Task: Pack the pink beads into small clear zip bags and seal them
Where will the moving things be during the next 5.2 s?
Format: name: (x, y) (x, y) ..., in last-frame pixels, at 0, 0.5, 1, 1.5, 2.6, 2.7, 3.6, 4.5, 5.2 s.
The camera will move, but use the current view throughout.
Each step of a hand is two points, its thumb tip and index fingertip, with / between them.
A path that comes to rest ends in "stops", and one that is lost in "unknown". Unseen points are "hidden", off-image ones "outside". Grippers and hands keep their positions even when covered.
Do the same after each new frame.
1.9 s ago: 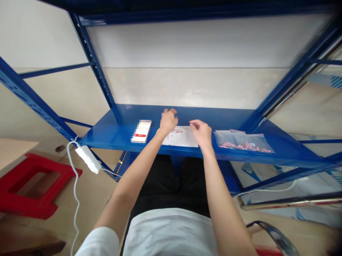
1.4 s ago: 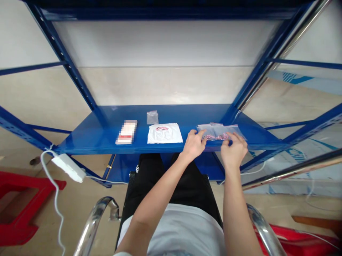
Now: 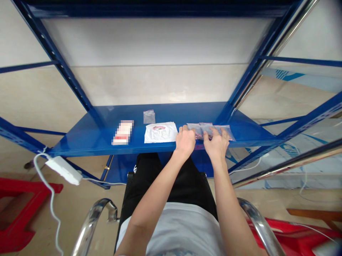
small clear zip bag: (194, 130) (191, 126) (178, 145) (175, 141) (177, 144) (178, 144) (180, 140) (179, 138) (182, 135)
left hand: (193, 133)/(194, 132) (188, 133)/(190, 128) (172, 139)/(174, 137) (176, 141)/(171, 142) (182, 144)/(178, 145) (181, 143)/(178, 145) (174, 140)/(181, 140) (174, 141)/(182, 134) (176, 141)/(179, 130)
right hand: (207, 132)/(210, 128) (193, 129)/(194, 128) (181, 142)/(179, 139) (180, 133)/(183, 135) (175, 140)/(176, 145) (176, 140)/(175, 143) (182, 138)/(181, 142) (180, 140)/(180, 135) (187, 131)/(189, 128)

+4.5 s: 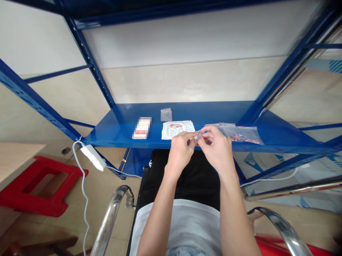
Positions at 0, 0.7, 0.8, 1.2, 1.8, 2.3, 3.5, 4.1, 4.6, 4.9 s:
small clear zip bag: (198, 136) (202, 133) (201, 134) (199, 138) (200, 129) (186, 115) (186, 117) (193, 113) (192, 112) (190, 118)
left hand: (193, 139)/(202, 132) (195, 138)/(199, 128) (196, 139)/(199, 129) (192, 141)/(195, 131) (183, 134)/(186, 127) (180, 120)/(184, 114) (180, 122)/(183, 119) (179, 117)/(181, 112) (187, 116)/(187, 119) (186, 120)/(185, 121)
right hand: (200, 138)/(200, 133) (207, 129)/(209, 127) (204, 130)/(206, 129) (205, 136)/(205, 138) (202, 130)/(206, 129) (190, 116)/(189, 117) (185, 125)/(185, 122) (189, 121)/(190, 120) (186, 118)/(190, 117) (191, 116)/(195, 112)

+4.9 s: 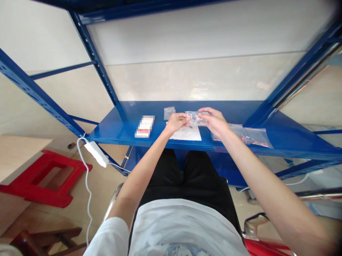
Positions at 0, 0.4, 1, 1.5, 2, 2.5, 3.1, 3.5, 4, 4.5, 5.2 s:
small clear zip bag: (194, 118) (188, 118) (182, 109) (182, 114) stops
small clear zip bag: (219, 136) (219, 136) (219, 136) (219, 136) (219, 136) (226, 131) (229, 130) (228, 130) (221, 132) (209, 142) (208, 146)
left hand: (190, 119)/(189, 120) (182, 111)/(183, 113) (176, 112)/(177, 105) (178, 109)/(179, 110) (216, 137)/(219, 134) (216, 136)/(218, 136) (215, 135)/(220, 137) (214, 144)/(214, 145) (196, 132)/(200, 134) (194, 138)/(191, 139) (206, 139)/(199, 142)
right hand: (195, 115)/(199, 112) (193, 120)/(198, 118) (187, 114)/(185, 112) (187, 116)/(184, 115) (232, 138)/(229, 134) (228, 141)/(226, 138) (231, 133)/(231, 136) (224, 135)/(227, 133) (218, 139)/(218, 137) (211, 139)/(214, 133) (201, 139)/(200, 140)

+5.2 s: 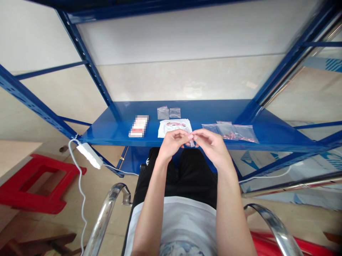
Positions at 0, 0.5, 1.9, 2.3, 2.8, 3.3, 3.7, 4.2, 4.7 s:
small clear zip bag: (191, 140) (190, 140) (184, 132) (188, 133) (184, 131) (184, 134) (181, 131) (172, 118) (172, 119)
left hand: (196, 135)/(190, 139) (192, 134)/(188, 139) (180, 133)/(183, 129) (179, 133)/(187, 135) (178, 132)/(186, 129) (176, 134)/(181, 132) (168, 131)/(170, 131) (165, 127)/(166, 121) (167, 126)/(168, 124)
right hand: (192, 136)/(191, 137) (187, 139)/(187, 138) (188, 135)/(187, 137) (188, 133)/(188, 136) (187, 130)/(187, 131) (189, 136)/(191, 134) (186, 131)/(190, 130) (177, 114)/(172, 117) (173, 116)/(171, 119)

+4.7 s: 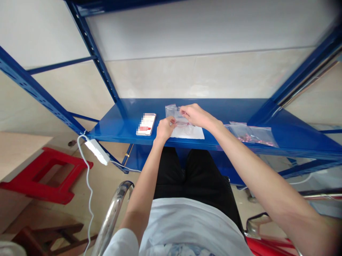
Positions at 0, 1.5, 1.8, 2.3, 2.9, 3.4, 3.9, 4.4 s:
small clear zip bag: (181, 118) (183, 113) (187, 111) (195, 112) (190, 115) (199, 106) (197, 110) (198, 112)
left hand: (175, 126)/(177, 123) (166, 124)/(171, 119) (163, 123)/(169, 118) (164, 121)/(169, 119) (189, 112)/(189, 114) (194, 114)/(192, 110) (188, 112)/(190, 111) (215, 131)/(217, 128)
right hand: (184, 115)/(181, 119) (186, 111)/(185, 110) (192, 108)/(193, 108) (199, 110)/(204, 110) (195, 117)/(199, 117) (199, 111)/(205, 108) (200, 115)/(200, 112) (226, 127)/(222, 124)

